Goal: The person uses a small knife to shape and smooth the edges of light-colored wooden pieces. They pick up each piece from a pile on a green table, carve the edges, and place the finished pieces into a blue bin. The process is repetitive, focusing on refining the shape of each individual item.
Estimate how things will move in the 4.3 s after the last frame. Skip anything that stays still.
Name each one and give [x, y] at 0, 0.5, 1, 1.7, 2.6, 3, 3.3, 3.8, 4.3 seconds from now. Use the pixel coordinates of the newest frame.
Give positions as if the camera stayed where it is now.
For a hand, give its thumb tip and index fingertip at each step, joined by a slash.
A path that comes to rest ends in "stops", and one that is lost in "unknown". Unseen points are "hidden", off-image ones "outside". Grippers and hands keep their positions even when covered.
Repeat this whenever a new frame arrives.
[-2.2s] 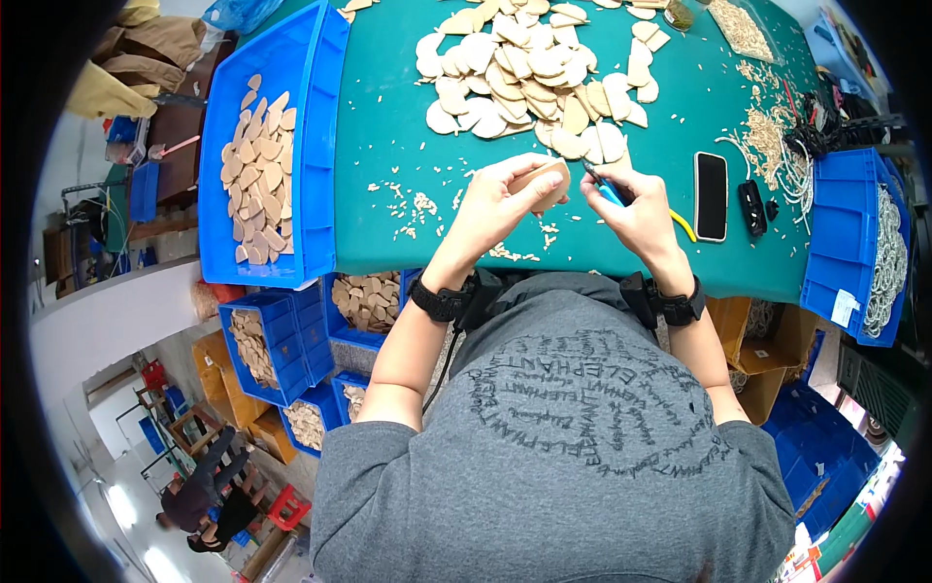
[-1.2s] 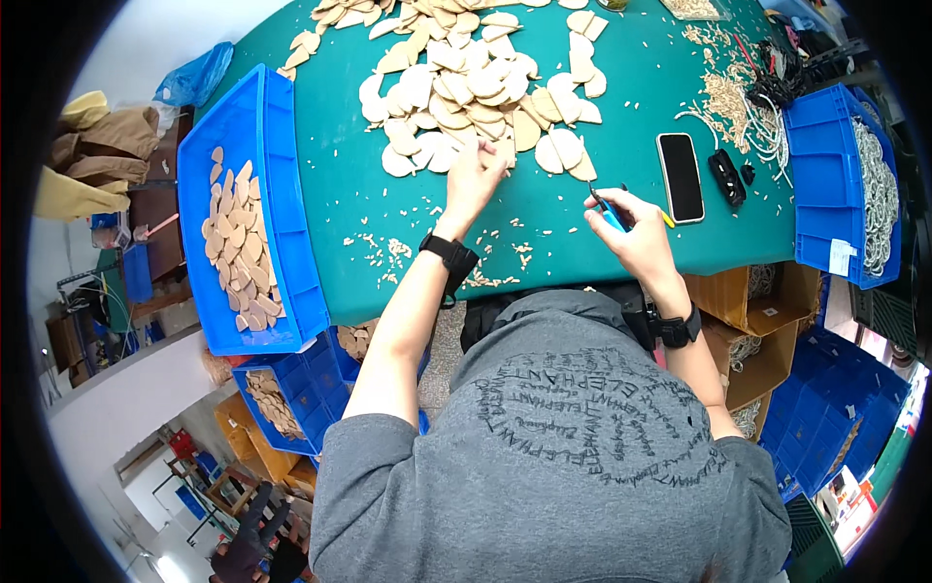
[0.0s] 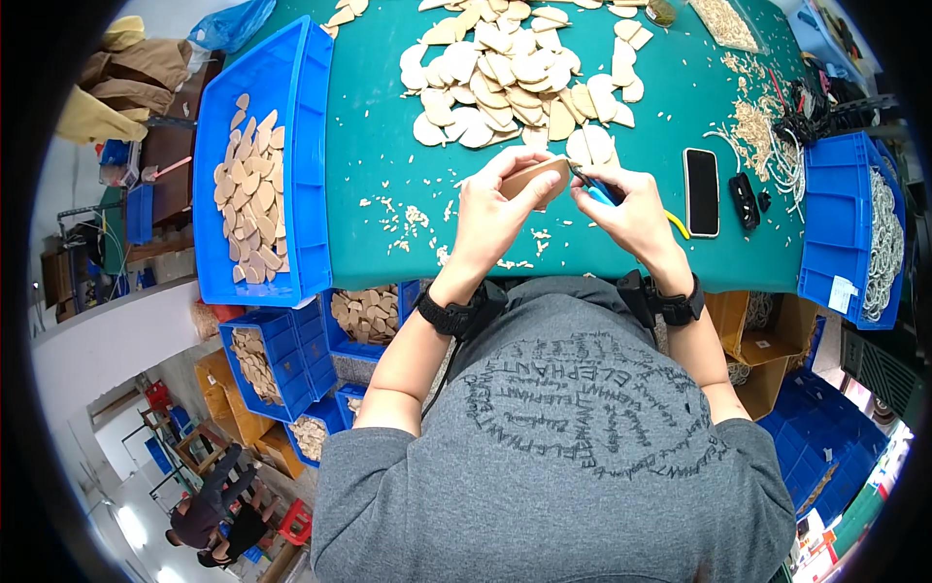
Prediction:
blue-handled cutters: [597, 189] [621, 185] [636, 205] [605, 191] [603, 186] [603, 182] [642, 177] [676, 213] [646, 187]
half-round wooden piece: [537, 179] [324, 176] hidden hidden hidden hidden hidden hidden hidden
half-round wooden piece: [534, 137] [534, 137] [535, 134] [560, 161] [552, 176] [535, 178] [267, 169] hidden hidden
half-round wooden piece: [578, 147] [578, 147] [578, 147] [578, 147] [578, 147] [578, 147] [578, 147] [584, 143] [613, 170]
left hand: [557, 176]/[549, 159] [319, 166]/[311, 157] [549, 144]/[520, 130] [555, 169]/[551, 138] [549, 184]/[554, 152] [530, 182]/[534, 154] [274, 184]/[260, 207] [604, 149]/[578, 134] [606, 174]/[600, 161]
right hand: [575, 194]/[576, 181] [600, 183]/[601, 174] [618, 204]/[620, 196] [582, 197]/[582, 187] [582, 188]/[582, 178] [579, 183]/[582, 177] [619, 178]/[619, 171] [658, 207]/[658, 201] [630, 191]/[629, 174]

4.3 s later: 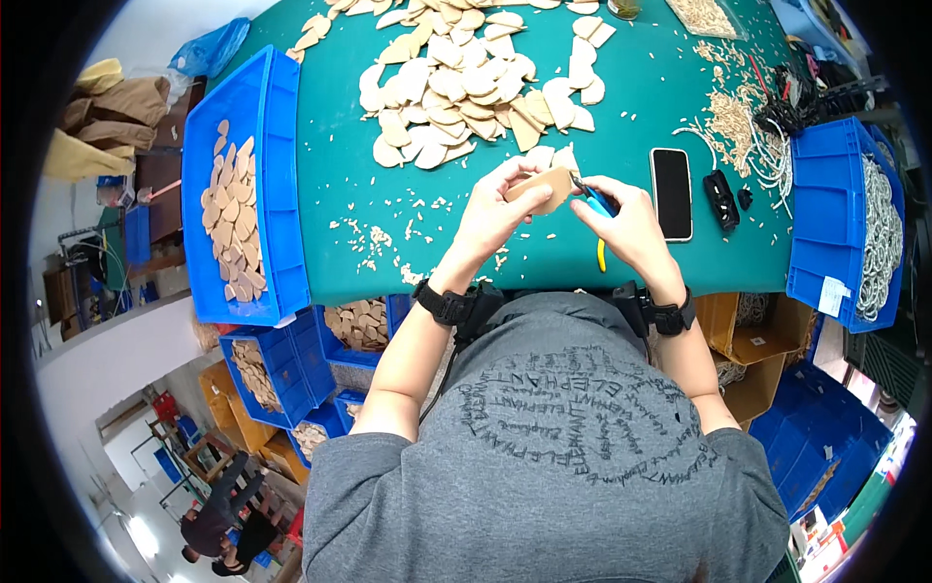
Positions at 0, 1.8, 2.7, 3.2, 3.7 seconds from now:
blue-handled cutters: [596, 198] [596, 151] [544, 164] [398, 174] [420, 190]
left hand: [549, 189]/[546, 174] [250, 256]/[267, 274] [413, 201]/[408, 174] [314, 236]/[341, 213] [329, 211]/[353, 207]
right hand: [576, 205]/[578, 186] [581, 148]/[587, 138] [532, 182]/[534, 164] [389, 204]/[386, 180] [405, 212]/[404, 203]

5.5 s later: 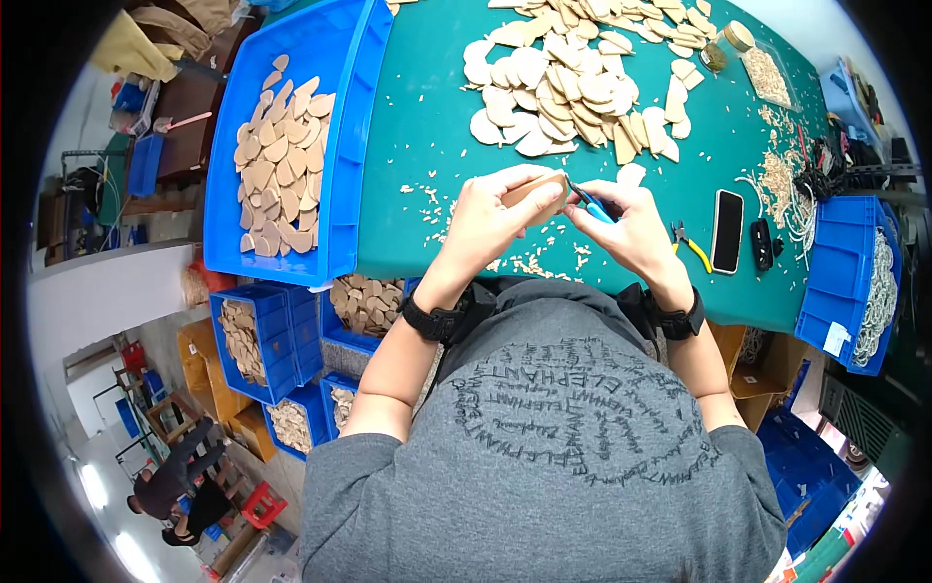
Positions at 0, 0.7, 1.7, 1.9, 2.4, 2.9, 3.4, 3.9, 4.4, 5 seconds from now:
blue-handled cutters: [594, 206] [619, 198] [614, 220] [601, 209] [597, 205] [595, 199] [603, 192] [618, 214] [629, 219] [562, 154]
half-round wooden piece: [537, 194] [462, 196] hidden hidden hidden hidden hidden hidden hidden hidden
half-round wooden piece: [533, 143] [533, 143] [545, 178] [547, 197] [539, 197] [539, 190] [527, 194] [292, 151] hidden hidden
left hand: [558, 190]/[556, 181] [477, 174]/[474, 198] [550, 170]/[552, 159] [559, 185]/[559, 173] [561, 194]/[556, 177] [561, 189]/[556, 173] [548, 187]/[542, 176] [312, 133]/[310, 144] [520, 133]/[505, 104] [555, 210]/[547, 194]
right hand: [570, 213]/[572, 200] [598, 199]/[599, 199] [598, 222]/[601, 213] [582, 213]/[583, 201] [577, 212]/[579, 190] [575, 208]/[577, 192] [582, 193]/[587, 186] [600, 215]/[604, 213] [612, 219]/[614, 220] [541, 166]/[541, 161]

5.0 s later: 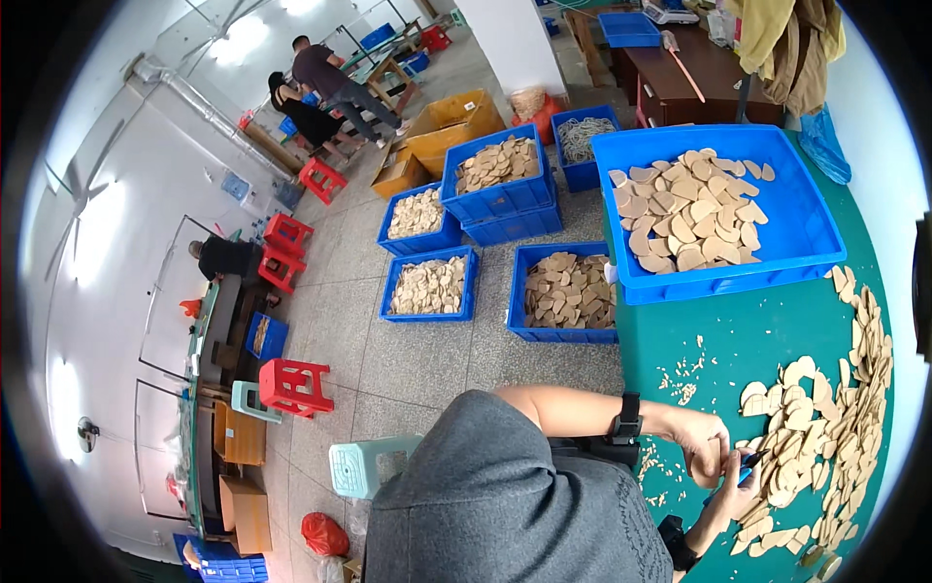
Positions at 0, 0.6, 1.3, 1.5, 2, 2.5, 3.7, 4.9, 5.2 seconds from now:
blue-handled cutters: [747, 468] [727, 483] [728, 494] [730, 493] [726, 496] [725, 499] [715, 500] stops
half-round wooden piece: [706, 466] [728, 441] [736, 451] [736, 452] [734, 454] [728, 442] hidden hidden hidden
half-round wooden piece: hidden [763, 407] [763, 407] [763, 407] [763, 407] [763, 407] [754, 447] [731, 468] [732, 466]
left hand: [711, 476]/[718, 465] [745, 441]/[747, 443] [740, 465]/[743, 465] [739, 466]/[743, 464] [736, 470]/[744, 463] [739, 458]/[731, 456] [751, 441]/[756, 442] [723, 476]/[736, 469] [724, 476]/[739, 472]
right hand: [738, 454]/[740, 453] [721, 468]/[719, 470] [723, 479]/[733, 476] [724, 480]/[735, 477] [721, 482]/[725, 480] [722, 487]/[722, 489] [717, 484]/[715, 485] stops

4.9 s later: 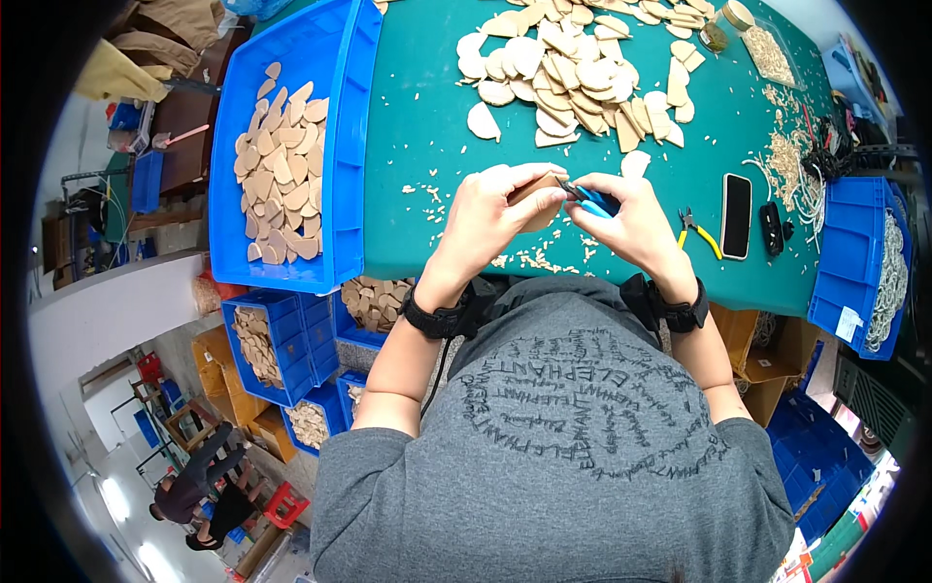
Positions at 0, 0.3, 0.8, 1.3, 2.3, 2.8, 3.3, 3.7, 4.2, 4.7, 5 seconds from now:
blue-handled cutters: [591, 201] [588, 201] [585, 190] [595, 202] [590, 209] [595, 205] [591, 205] [603, 204] [621, 219] [602, 205] [590, 200]
half-round wooden piece: [539, 197] [535, 199] [517, 195] hidden hidden hidden hidden hidden hidden hidden hidden
half-round wooden piece: [484, 121] [484, 121] [484, 121] [484, 121] [536, 183] [539, 190] [535, 195] [400, 187] hidden hidden hidden
half-round wooden piece: [495, 92] [495, 92] [495, 92] [495, 92] [495, 92] [495, 92] [495, 92] [495, 92] [495, 92] [514, 127] [529, 156]
left hand: [555, 197]/[553, 173] [555, 197]/[557, 171] [542, 185]/[537, 177] [383, 108]/[372, 100] [546, 177]/[554, 162] [559, 193]/[564, 177] [553, 194]/[558, 181] [403, 160]/[407, 166] [500, 106]/[484, 82] [509, 130]/[506, 126] [542, 164]/[532, 141]
right hand: [571, 210]/[574, 195] [572, 211]/[575, 196] [567, 199]/[569, 192] [578, 208]/[583, 202] [572, 214]/[578, 205] [572, 208]/[574, 196] [574, 211]/[577, 205] [585, 206]/[590, 204] [602, 217]/[607, 215] [583, 206]/[588, 201] [568, 201]/[574, 193]

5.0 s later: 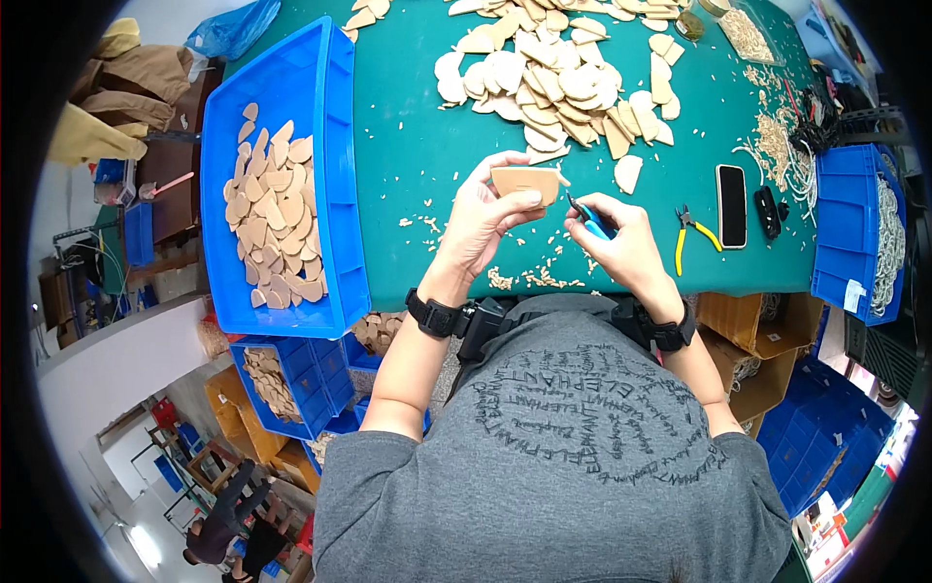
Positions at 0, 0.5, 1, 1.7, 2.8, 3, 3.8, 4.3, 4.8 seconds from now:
blue-handled cutters: [590, 220] [599, 215] [598, 209] [591, 200] [713, 257] [709, 245] [691, 226] [674, 215] [639, 218]
half-round wooden piece: [526, 185] [538, 206] [536, 205] [517, 207] hidden hidden hidden hidden hidden
half-round wooden piece: [628, 173] [628, 173] [628, 173] [628, 173] [622, 167] [640, 182] [653, 218] [595, 219] [255, 226]
left hand: [539, 193]/[526, 167] [560, 213]/[533, 185] [558, 211]/[532, 185] [541, 212]/[515, 186] [629, 169]/[625, 157] [647, 170]/[647, 175] [675, 222]/[666, 204] [618, 209]/[609, 209] [265, 212]/[246, 219]
right hand: [569, 225]/[573, 214] [577, 221]/[579, 207] [575, 218]/[578, 205] [572, 209]/[575, 206] [699, 249]/[699, 249] [695, 244]/[697, 239] [679, 230]/[680, 210] [659, 216]/[657, 206] [626, 219]/[627, 211]

